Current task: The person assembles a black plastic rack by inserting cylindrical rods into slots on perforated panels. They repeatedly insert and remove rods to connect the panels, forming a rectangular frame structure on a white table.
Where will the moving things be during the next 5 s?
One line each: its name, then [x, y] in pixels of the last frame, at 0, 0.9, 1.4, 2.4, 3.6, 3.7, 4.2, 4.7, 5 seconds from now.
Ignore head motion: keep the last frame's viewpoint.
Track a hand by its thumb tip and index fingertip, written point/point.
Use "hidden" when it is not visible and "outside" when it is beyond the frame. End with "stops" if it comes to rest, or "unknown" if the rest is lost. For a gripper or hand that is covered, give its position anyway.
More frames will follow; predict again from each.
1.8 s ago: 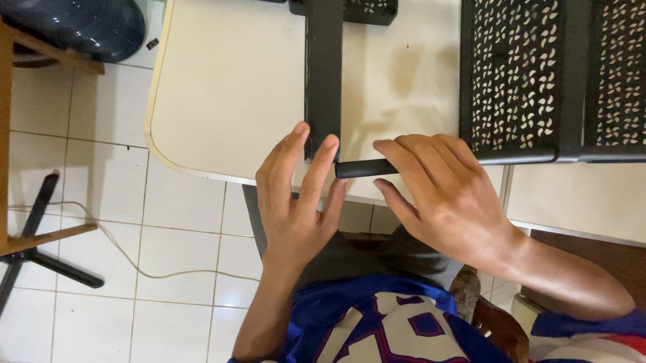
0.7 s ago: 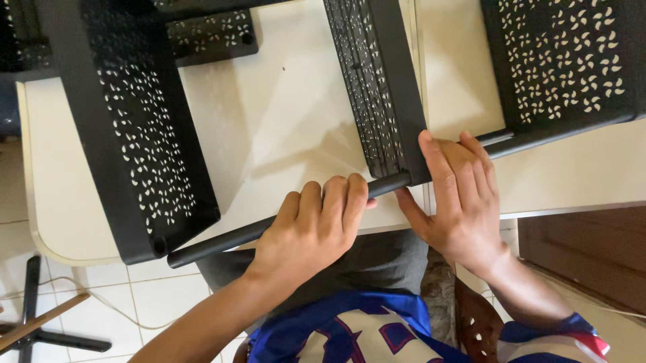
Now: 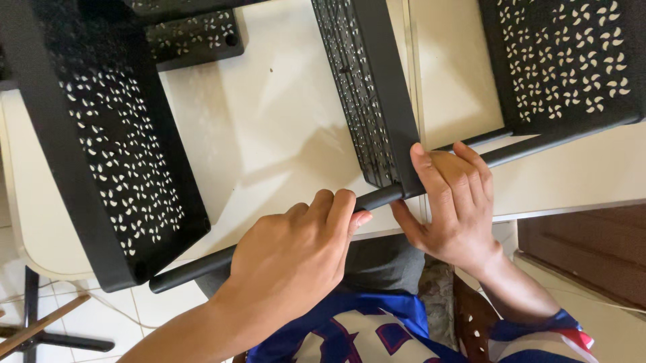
left hand: [357, 223]/[328, 226] [357, 217]/[340, 205] [334, 217]/[345, 185] [349, 217]/[337, 191] [347, 211]/[334, 190] [346, 215]/[334, 190] [329, 223]/[334, 201] [338, 218]/[328, 195] [343, 224]/[333, 193]

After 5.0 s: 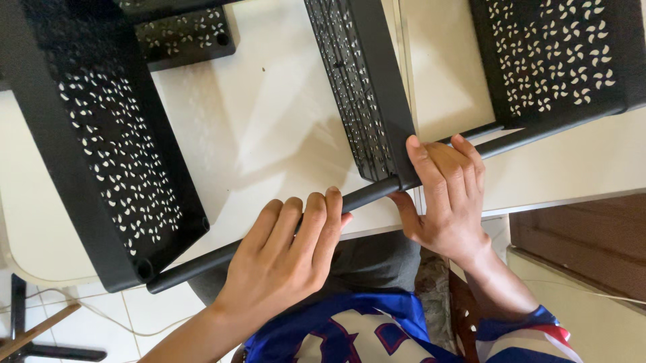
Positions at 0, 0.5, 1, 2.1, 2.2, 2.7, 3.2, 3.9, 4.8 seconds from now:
black cylindrical rod: [275, 235] [272, 237] [274, 234] [277, 230] [278, 229] [276, 230] [278, 228] [281, 226] [283, 220]
left hand: [338, 218]/[327, 187] [317, 221]/[322, 194] [331, 213]/[323, 187] [330, 216]/[319, 187] [331, 221]/[321, 189] [315, 226]/[319, 198] [329, 217]/[316, 187] [319, 220]/[309, 196] [319, 219]/[307, 196]

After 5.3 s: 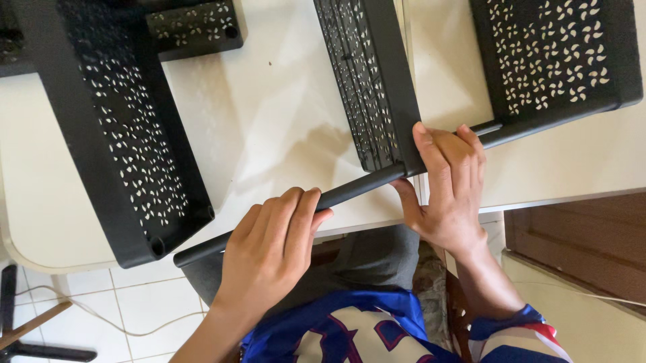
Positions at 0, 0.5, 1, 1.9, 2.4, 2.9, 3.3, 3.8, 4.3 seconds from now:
black plastic rack with perforated shelves: [367, 76] [358, 73] [351, 73] [281, 132] stops
black cylindrical rod: [290, 215] [294, 214] [297, 219] [306, 221] [301, 205] [309, 197] [301, 200] [285, 236] [288, 235]
left hand: [326, 214]/[309, 189] [325, 214]/[311, 192] [312, 220]/[297, 205] [311, 241]/[307, 220] [319, 249]/[319, 233] [329, 254]/[331, 239] [304, 258]/[304, 243] [225, 282]/[221, 266] [208, 283]/[192, 265]
right hand: [394, 178]/[422, 129] [393, 170]/[419, 123] [394, 160]/[427, 111] [306, 213]/[309, 192] [290, 189]/[291, 169] [287, 165]/[286, 140] [298, 164]/[295, 131] [369, 200]/[371, 170] [394, 199]/[391, 177]

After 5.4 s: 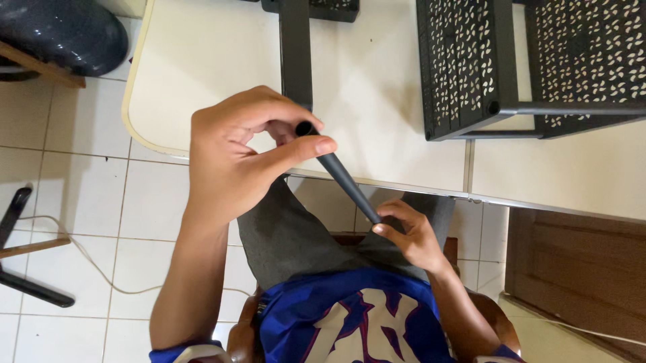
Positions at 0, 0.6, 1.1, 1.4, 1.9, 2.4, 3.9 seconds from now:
black cylindrical rod: [346, 183] [369, 181] [357, 178] [358, 187] [355, 190] [335, 173] outside
left hand: [329, 141]/[317, 127] [420, 128]/[393, 118] [328, 143]/[314, 132] [283, 184]/[268, 173] [264, 196]/[258, 184] [274, 213]/[265, 188] outside
right hand: [372, 229]/[372, 214] [344, 252]/[340, 245] [398, 223]/[392, 211] [444, 206]/[440, 192] [453, 197]/[450, 179] [434, 148]/[430, 119] outside

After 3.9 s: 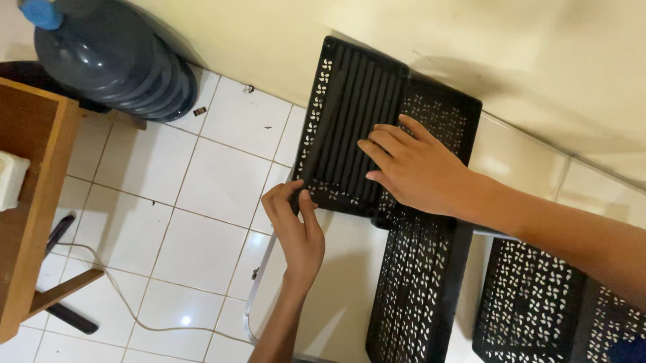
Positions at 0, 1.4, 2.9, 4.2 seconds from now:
black plastic rack with perforated shelves: [530, 302] [530, 302] [530, 302] [541, 281]
black cylindrical rod: [320, 136] [323, 117] hidden hidden
left hand: [304, 194]/[299, 181] [312, 182]/[306, 171] outside [477, 341]/[481, 324]
right hand: [369, 177]/[363, 141] [339, 171]/[321, 142] outside/[566, 343] [552, 338]/[591, 318]

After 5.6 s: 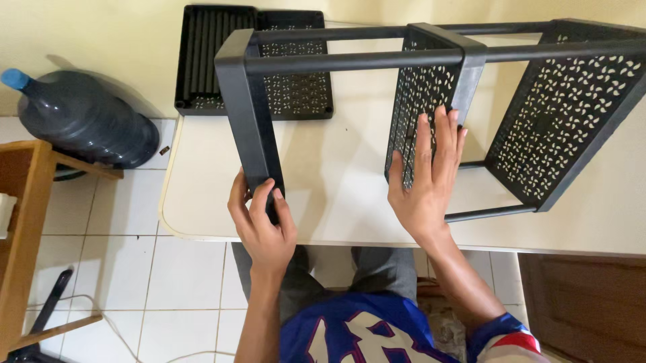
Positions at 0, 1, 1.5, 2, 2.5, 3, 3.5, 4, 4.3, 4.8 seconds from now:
black plastic rack with perforated shelves: [429, 111] [440, 125] [426, 134] [424, 118] [418, 116] [406, 111] stops
left hand: [275, 193]/[268, 179] [277, 196]/[248, 187] [270, 177]/[239, 140] [284, 185]/[264, 167] [285, 189]/[268, 171] [286, 188]/[272, 170] [288, 189]/[272, 172] [289, 186]/[273, 169] [296, 186]/[277, 169] [298, 185]/[280, 169]
right hand: [401, 154]/[424, 117] [357, 125]/[350, 99] [354, 153]/[357, 137] [362, 163]/[360, 152] [326, 165]/[325, 150] [301, 146]/[342, 169] [315, 169]/[344, 169] [315, 170]/[328, 160] [305, 152]/[331, 163] [310, 154]/[340, 167]

